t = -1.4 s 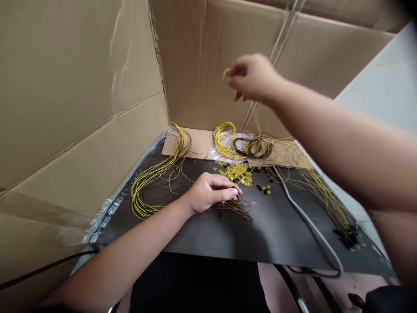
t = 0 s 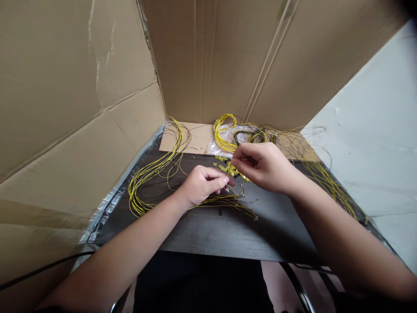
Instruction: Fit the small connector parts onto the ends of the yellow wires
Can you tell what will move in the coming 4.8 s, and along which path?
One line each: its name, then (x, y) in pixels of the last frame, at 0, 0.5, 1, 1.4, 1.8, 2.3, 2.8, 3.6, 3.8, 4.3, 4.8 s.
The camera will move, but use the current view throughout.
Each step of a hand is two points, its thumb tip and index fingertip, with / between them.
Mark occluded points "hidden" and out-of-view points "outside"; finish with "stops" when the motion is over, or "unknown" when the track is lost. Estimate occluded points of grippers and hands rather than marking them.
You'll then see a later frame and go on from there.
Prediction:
yellow and black wire pair: (229, 170) (232, 179) (228, 169) (243, 160) (301, 143) (335, 171) (326, 176) hidden hidden hidden hidden
small black connector: (227, 186) (234, 194) (233, 187) (255, 187) (282, 199) (316, 213) (349, 228) hidden hidden hidden hidden
yellow and black wire pair: hidden hidden hidden hidden hidden hidden hidden (225, 185) (223, 185) (219, 186) (215, 171)
left hand: (230, 180)/(233, 186) (236, 190)/(239, 195) (235, 182)/(242, 180) (248, 162)/(251, 166) (289, 113)/(289, 117) (323, 120)/(312, 131) (257, 165)/(257, 167) (219, 182)/(218, 182) (211, 175)/(212, 176) (211, 183)/(207, 185) (211, 169)/(210, 172)
right hand: (235, 163)/(239, 167) (236, 160)/(237, 151) (234, 190)/(231, 198) (256, 195)/(261, 203) unknown

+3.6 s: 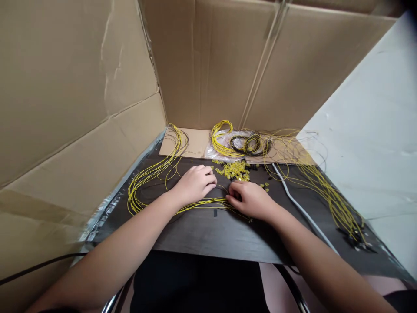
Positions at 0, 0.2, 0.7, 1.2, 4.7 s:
yellow and black wire pair: (221, 187) (218, 187) (215, 188) (210, 174) (132, 19)
left hand: (215, 184)/(214, 184) (207, 178)/(208, 178) (206, 185)/(203, 187) (207, 171)/(206, 174) (168, 141)/(139, 119)
right hand: (230, 196)/(233, 198) (233, 196)/(232, 199) (228, 193)/(228, 196) (227, 191)/(228, 194) outside/(150, 7)

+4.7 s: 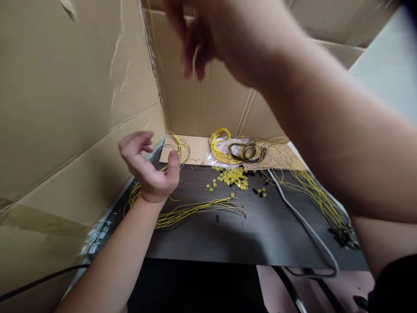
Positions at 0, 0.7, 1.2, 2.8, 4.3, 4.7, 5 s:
yellow and black wire pair: (154, 52) (217, 147) (193, 160) (194, 189) (246, 183) (191, 144) (190, 148)
left hand: (177, 153)/(152, 134) (199, 155)/(199, 153) (189, 152)/(190, 158) (233, 199)/(242, 188) (239, 227)/(234, 241) (198, 158)/(204, 167) (187, 151)/(193, 157)
right hand: outside/(169, 42) (261, 134)/(269, 152) (242, 182)/(243, 194) (235, 191)/(242, 207) outside/(195, 42) (148, 110)/(161, 115) (220, 160)/(221, 161)

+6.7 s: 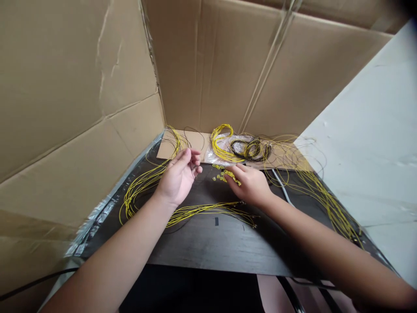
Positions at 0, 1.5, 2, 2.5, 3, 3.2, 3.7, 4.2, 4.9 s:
yellow and black wire pair: (194, 150) (195, 157) (197, 159) (205, 163) (207, 154) (206, 154) (205, 150) (202, 154) (214, 172)
small yellow connector: hidden (208, 167) (232, 184) (259, 171) hidden hidden hidden hidden hidden
left hand: (191, 149)/(196, 153) (206, 161)/(204, 165) (190, 151)/(190, 157) (186, 150)/(186, 155) (213, 166)/(213, 171) (212, 165)/(211, 170) (221, 174)/(222, 177) (219, 173)/(218, 179) (216, 168)/(214, 176)
right hand: (227, 176)/(225, 171) (209, 174)/(209, 173) (233, 182)/(234, 191) (260, 169)/(257, 176) (220, 161)/(214, 155) (220, 157)/(219, 153) (215, 158)/(210, 149) (214, 161)/(207, 151) (217, 181)/(217, 174)

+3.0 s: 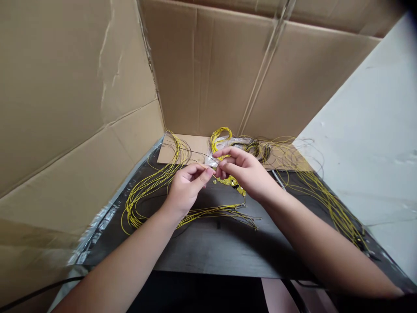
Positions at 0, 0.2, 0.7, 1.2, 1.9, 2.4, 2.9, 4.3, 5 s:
yellow and black wire pair: (207, 158) (206, 158) (205, 154) (202, 158) (214, 175) (215, 175) (216, 176) (237, 198) (238, 198)
left hand: (213, 170)/(213, 174) (212, 169)/(211, 174) (221, 177)/(222, 180) (219, 177)/(218, 182) (216, 172)/(214, 179) (217, 172)/(216, 178) (217, 175)/(218, 177) (233, 203)/(235, 194) (234, 199)/(235, 204)
right hand: (219, 164)/(214, 159) (220, 161)/(218, 156) (214, 162)/(210, 153) (214, 165)/(207, 155) (218, 184)/(218, 177) (219, 181)/(220, 179) (221, 180)/(220, 182) (239, 202)/(239, 205) (247, 198)/(246, 198)

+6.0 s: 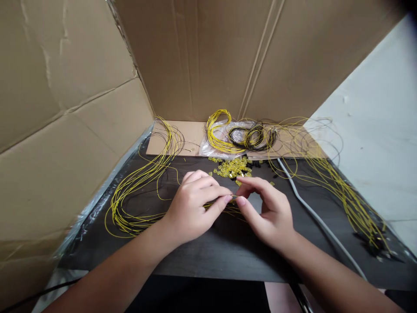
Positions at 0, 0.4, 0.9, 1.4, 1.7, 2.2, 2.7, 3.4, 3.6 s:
yellow and black wire pair: (232, 196) (230, 195) (231, 196) (231, 196) (230, 198) (231, 187) (232, 194) (233, 199) (233, 198)
small yellow connector: (237, 197) (237, 197) (237, 196) (239, 193) (240, 192) (242, 189) (240, 193) (238, 199) (237, 198)
left hand: (229, 197)/(232, 197) (229, 197)/(230, 199) (227, 198)/(231, 198) (227, 198)/(229, 200) (228, 199)/(230, 201) (223, 193)/(228, 179) (225, 197)/(232, 194) (229, 198)/(231, 202) (231, 199)/(232, 204)
right hand: (239, 201)/(236, 183) (239, 198)/(233, 194) (240, 200)/(237, 199) (238, 202)/(235, 197) (238, 201)/(235, 202) (242, 194)/(244, 196) (237, 197)/(237, 200) (240, 201)/(240, 203) (240, 201)/(240, 202)

